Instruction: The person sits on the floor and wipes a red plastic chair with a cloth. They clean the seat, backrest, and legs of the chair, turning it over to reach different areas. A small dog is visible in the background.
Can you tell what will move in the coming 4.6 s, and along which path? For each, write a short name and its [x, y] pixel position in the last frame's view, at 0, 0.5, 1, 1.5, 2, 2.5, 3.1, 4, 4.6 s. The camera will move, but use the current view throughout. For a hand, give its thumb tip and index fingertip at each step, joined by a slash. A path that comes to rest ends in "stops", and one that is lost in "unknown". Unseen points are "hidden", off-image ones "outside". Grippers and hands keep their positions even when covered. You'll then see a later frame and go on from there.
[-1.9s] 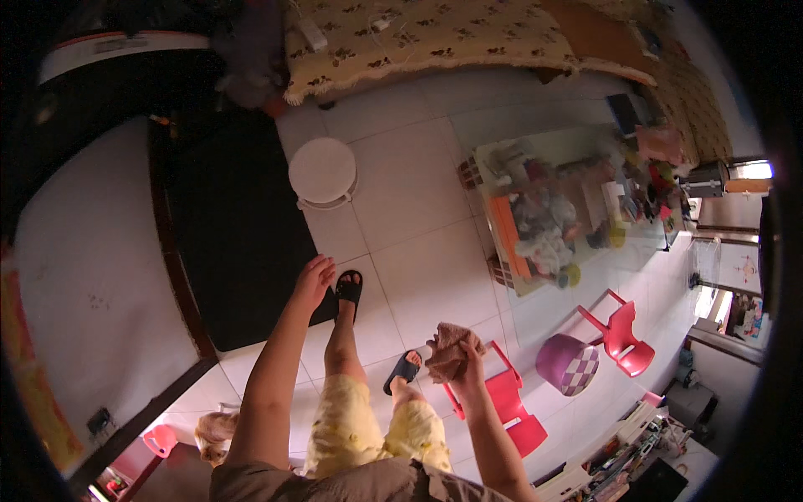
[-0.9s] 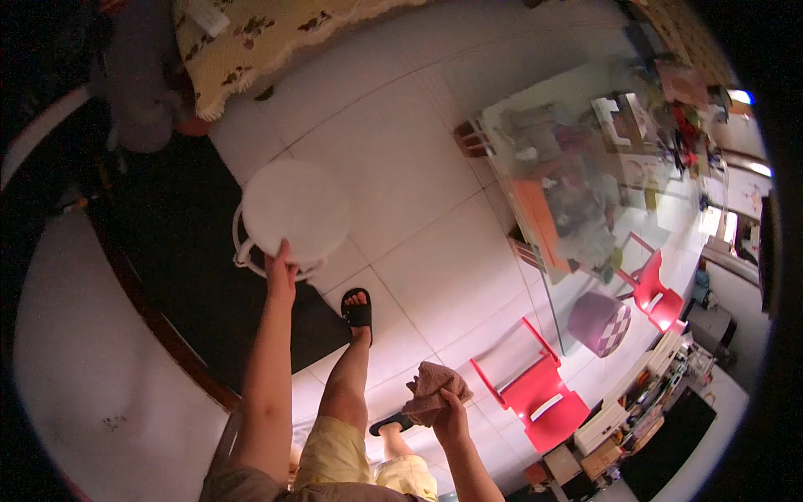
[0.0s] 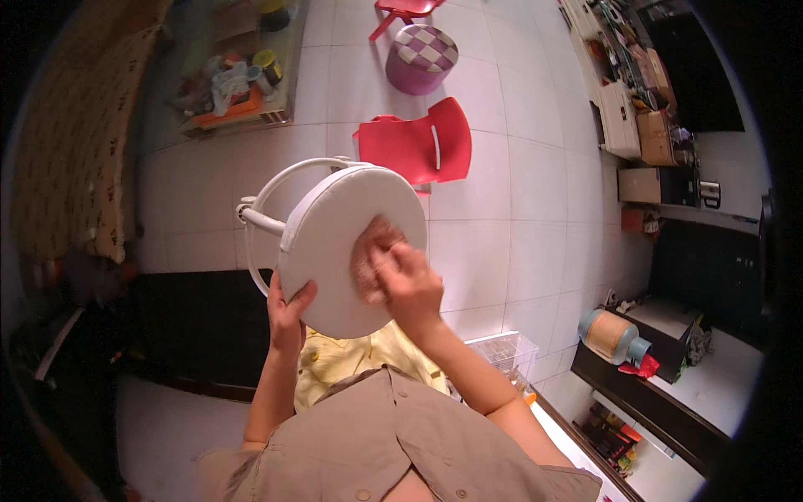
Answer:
white round stool: [345, 248] [411, 181] [424, 141] [423, 176] [434, 121] [475, 14] outside [495, 82] [491, 113]
pinkish-brown cloth: [373, 257] [443, 202] [444, 169] [449, 185] [508, 128] [558, 55] [513, 21] [528, 17] [530, 12]
red plastic chair: [414, 147] [414, 147] [414, 147] [414, 147] [476, 115] [539, 55] [485, 13] [492, 11] [492, 16]
left hand: [308, 282]/[298, 254] [382, 210]/[370, 197] [405, 176]/[388, 170] [425, 219]/[387, 231] [431, 149]/[393, 154] [453, 25]/[434, 27] outside/[488, 2] [491, 85]/[492, 92] [484, 113]/[482, 121]
right hand: [387, 272]/[376, 252] [456, 212]/[443, 190] [447, 184]/[430, 164] [438, 170]/[438, 168] [503, 114]/[501, 112] [554, 46]/[553, 45] [512, 13]/[510, 13] [522, 8]/[527, 10] [523, 4]/[526, 6]

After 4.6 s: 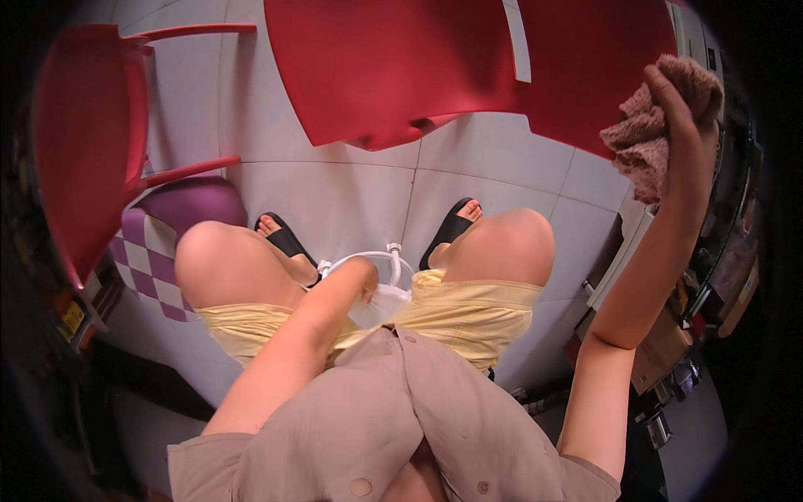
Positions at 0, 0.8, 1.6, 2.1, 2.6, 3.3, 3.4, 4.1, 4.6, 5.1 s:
white round stool: [381, 291] [350, 261] [368, 292] stops
pinkish-brown cloth: [652, 128] [628, 57] [639, 51] outside outside [388, 47] [386, 23] [311, 189] [428, 87] [337, 100]
red plastic chair: [452, 63] [433, 47] [418, 35] [372, 41] [332, 85] [309, 82] [309, 77] [320, 68] [301, 85] [290, 90]
left hand: [360, 303]/[364, 294] [390, 271]/[392, 259] [338, 94]/[326, 78] [295, 60]/[223, 79] [406, 165]/[356, 163] [140, 52]/[99, 13] [139, 53]/[94, 12] [151, 42]/[105, 3] [157, 46]/[109, 8] [152, 54]/[102, 16]
right hand: [655, 72]/[657, 71] [637, 23]/[638, 25] [630, 19]/[629, 7] outside unknown

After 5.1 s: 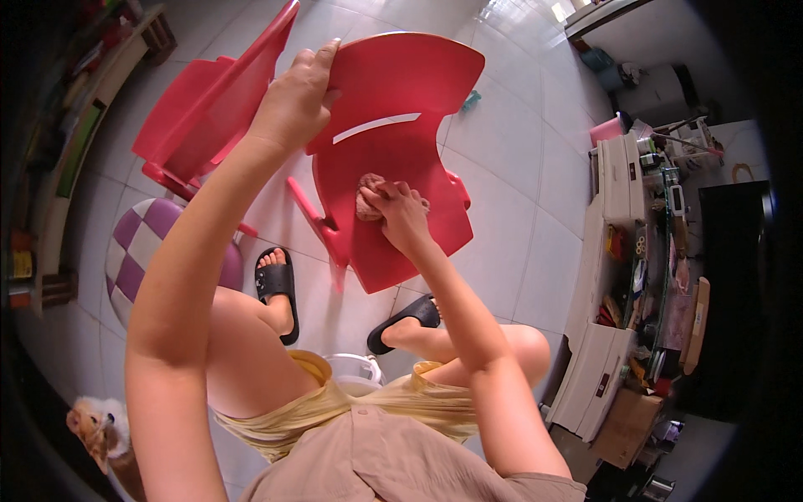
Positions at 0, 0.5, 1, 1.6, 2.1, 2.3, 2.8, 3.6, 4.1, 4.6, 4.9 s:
pinkish-brown cloth: [375, 198] [386, 188] [395, 190] [388, 194] [399, 192] [384, 198] [394, 205] [390, 183] [388, 184] [390, 184] [391, 208]
right hand: [389, 212]/[367, 188] [385, 199]/[377, 178] [384, 184]/[390, 172] [378, 200]/[370, 192] [387, 194]/[381, 179] [374, 207]/[366, 196] [385, 214]/[377, 204] [376, 191]/[372, 181] [378, 186]/[371, 177] [377, 190]/[374, 180] [381, 215]/[377, 205]

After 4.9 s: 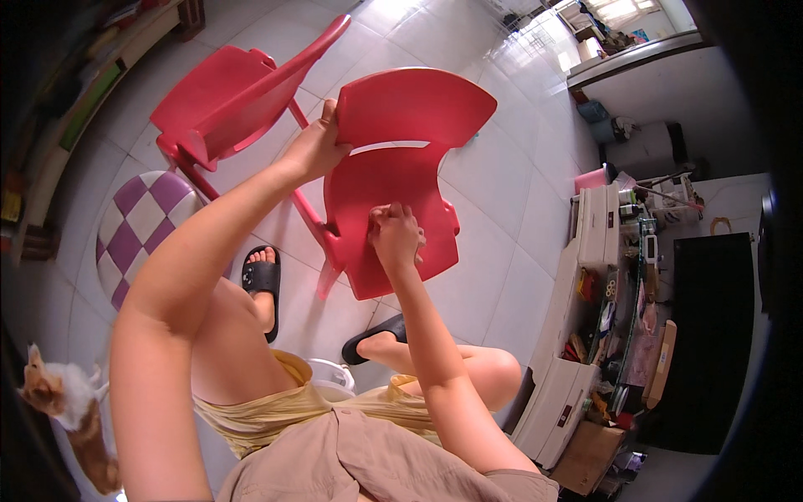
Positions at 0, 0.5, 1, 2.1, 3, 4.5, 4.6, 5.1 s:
pinkish-brown cloth: [388, 223] [384, 206] [378, 227] [382, 218] [389, 211] [392, 205] [390, 205] [386, 215]
right hand: [377, 228]/[375, 218] [371, 203]/[368, 195] [366, 234]/[366, 220] [369, 219]/[369, 206] [377, 215]/[375, 204] [381, 210]/[376, 196] [380, 212]/[375, 200] [377, 219]/[372, 205]

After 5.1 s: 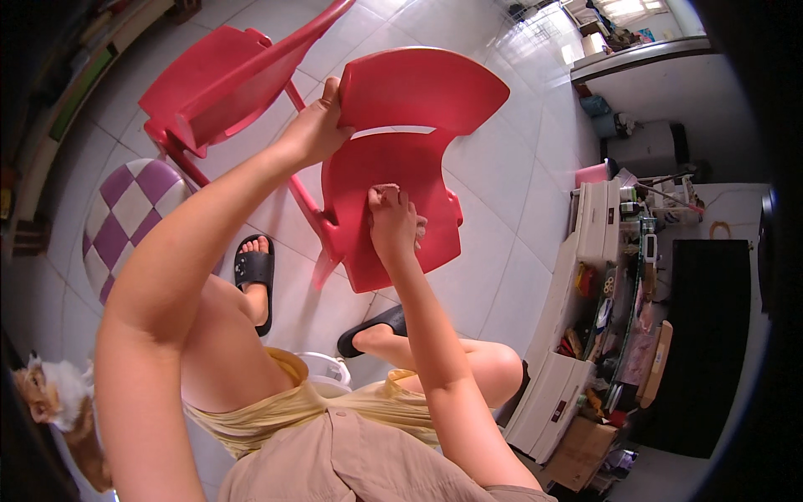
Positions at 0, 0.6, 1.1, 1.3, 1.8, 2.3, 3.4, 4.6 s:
pinkish-brown cloth: [389, 205] [396, 199] [420, 221] [417, 222] [418, 221] [419, 221] [419, 220] [405, 204]
left hand: [351, 124]/[337, 95] [351, 126]/[338, 92] [336, 232]/[337, 215] [358, 198]/[366, 182] [361, 199]/[371, 183] [361, 200]/[370, 184] [362, 199]/[370, 182] [361, 190]/[363, 184]
right hand: [379, 209]/[375, 194] [382, 207]/[377, 185] [406, 218]/[409, 201] [408, 218]/[412, 204] [411, 219]/[412, 205] [408, 219]/[412, 205] [406, 220]/[412, 206] [373, 200]/[372, 181]

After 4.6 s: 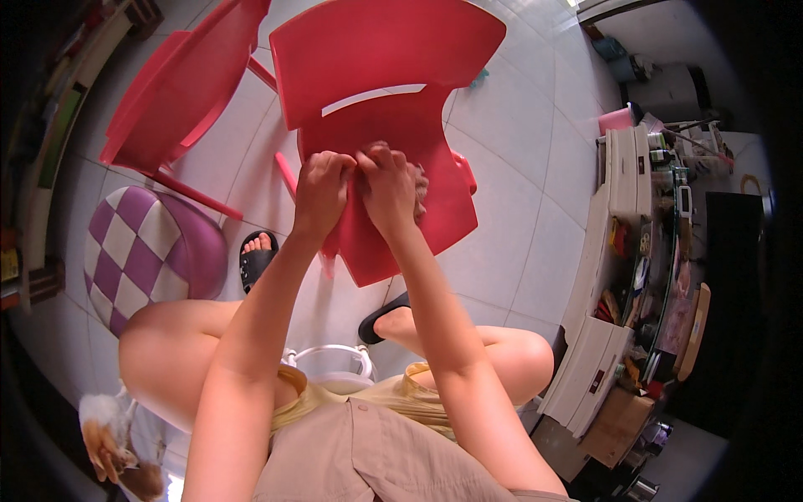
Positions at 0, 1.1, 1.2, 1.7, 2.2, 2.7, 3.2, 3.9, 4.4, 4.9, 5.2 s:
pinkish-brown cloth: [401, 176] [394, 173] [397, 161] [395, 135] [340, 163] [424, 134] [340, 171] [382, 136] [449, 168] [406, 273] [430, 292]
left hand: [347, 169]/[348, 161] [328, 178]/[297, 160] [327, 179]/[297, 161] [325, 185]/[300, 164] [319, 188]/[305, 161] [318, 191]/[300, 164] [306, 179]/[321, 179] [323, 180]/[297, 159] [320, 177]/[297, 157] [326, 174]/[302, 154] [330, 173]/[308, 158]
right hand: [365, 176]/[360, 156] [374, 182]/[366, 162] [378, 168]/[371, 146] [376, 130]/[379, 108] [329, 173]/[320, 149] [407, 132]/[410, 105] [332, 181]/[319, 156] [362, 143]/[358, 120] [429, 166]/[435, 147] [405, 255]/[404, 237] [462, 267]/[439, 245]

